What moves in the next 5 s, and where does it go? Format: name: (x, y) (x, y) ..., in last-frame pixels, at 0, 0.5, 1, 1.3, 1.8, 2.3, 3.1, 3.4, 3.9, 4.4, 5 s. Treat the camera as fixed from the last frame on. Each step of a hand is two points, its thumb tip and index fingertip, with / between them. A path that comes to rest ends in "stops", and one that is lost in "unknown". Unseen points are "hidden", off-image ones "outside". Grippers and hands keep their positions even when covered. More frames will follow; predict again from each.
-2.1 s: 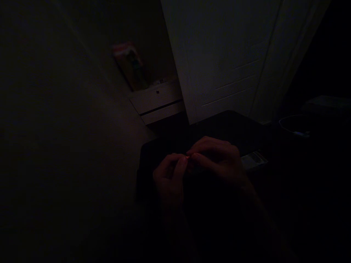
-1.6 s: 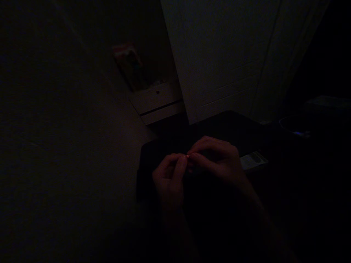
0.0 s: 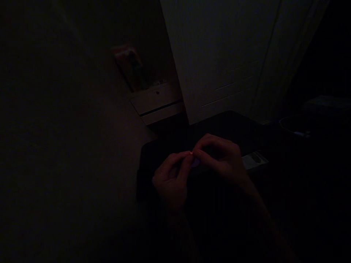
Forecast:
string with small orange beads: (191, 153) (191, 154) (191, 155) (191, 155) (191, 155) (191, 155) (191, 153) (192, 153) (182, 159) stops
left hand: (191, 155)/(190, 155) (191, 157)/(192, 152) (189, 157)/(189, 156) (189, 157)/(189, 156) (189, 157)/(189, 154) (189, 157)/(190, 155) (189, 156)/(191, 154) (190, 157)/(192, 154) (179, 153)/(179, 154) (181, 160)/(183, 162) (181, 160)/(183, 162)
right hand: (194, 153)/(194, 155) (193, 152)/(194, 155) (193, 153)/(194, 156) (193, 155)/(193, 158) (193, 154)/(194, 158) (192, 155)/(194, 159) (191, 153)/(193, 156) (192, 155)/(193, 157) (201, 150)/(199, 152) stops

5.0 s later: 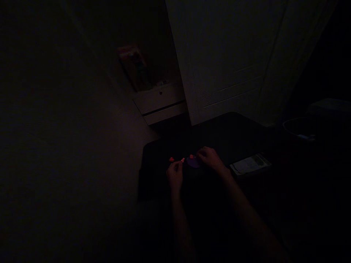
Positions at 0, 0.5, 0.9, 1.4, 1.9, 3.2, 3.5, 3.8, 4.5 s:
string with small orange beads: (183, 160) (182, 161) (182, 161) (182, 161) (180, 160) hidden (173, 166) (174, 163) hidden
left hand: (181, 162)/(183, 164) (182, 161)/(180, 160) (182, 162)/(181, 161) (182, 161)/(181, 161) (178, 160)/(181, 160) (178, 163)/(180, 167) (170, 161)/(173, 168) (176, 164)/(177, 164) (176, 165)/(177, 162)
right hand: (198, 154)/(196, 155) (199, 156)/(193, 156) (198, 157)/(192, 156) (198, 157)/(192, 156) (188, 157)/(185, 154) (180, 164)/(180, 166) (182, 157)/(181, 159) (198, 147)/(198, 149) (178, 160)/(177, 160)

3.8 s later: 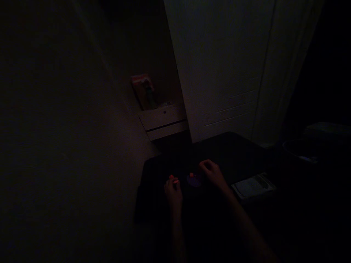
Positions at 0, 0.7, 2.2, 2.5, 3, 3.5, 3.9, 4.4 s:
small round purple dish: (194, 180) (194, 180) (194, 180) (194, 179) (194, 179) (194, 176) (196, 176) (196, 169)
right hand: (200, 164)/(200, 166) (181, 176)/(180, 177) (199, 164)/(197, 166) (195, 178)/(196, 183) (196, 182)/(193, 181) (198, 175)/(196, 176) (191, 184)/(191, 189) (191, 178)/(191, 178)

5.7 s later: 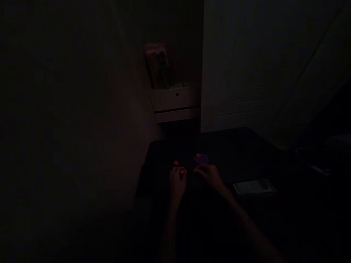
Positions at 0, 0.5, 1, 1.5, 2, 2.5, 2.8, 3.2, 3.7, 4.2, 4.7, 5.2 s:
right hand: (195, 169)/(194, 170) (199, 168)/(192, 166) (194, 169)/(195, 171) (195, 170)/(191, 166) (193, 171)/(190, 168) (194, 170)/(192, 167) (194, 170)/(191, 167) (194, 168)/(190, 167) (191, 170)/(194, 170) (195, 167)/(192, 166) (195, 170)/(192, 168) (225, 171)/(222, 166)

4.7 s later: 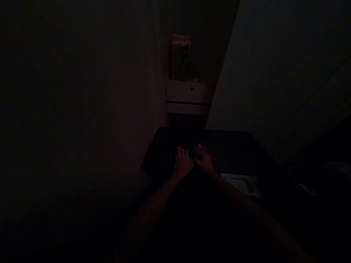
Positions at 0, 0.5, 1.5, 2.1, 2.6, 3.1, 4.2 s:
left hand: (189, 158)/(189, 153) (190, 158)/(189, 151) (186, 156)/(183, 142) unknown
right hand: (195, 157)/(192, 154) (220, 162)/(219, 159) (218, 161)/(220, 151) (210, 156)/(212, 147) (197, 157)/(193, 152) (196, 155)/(193, 155) (193, 153)/(188, 151)

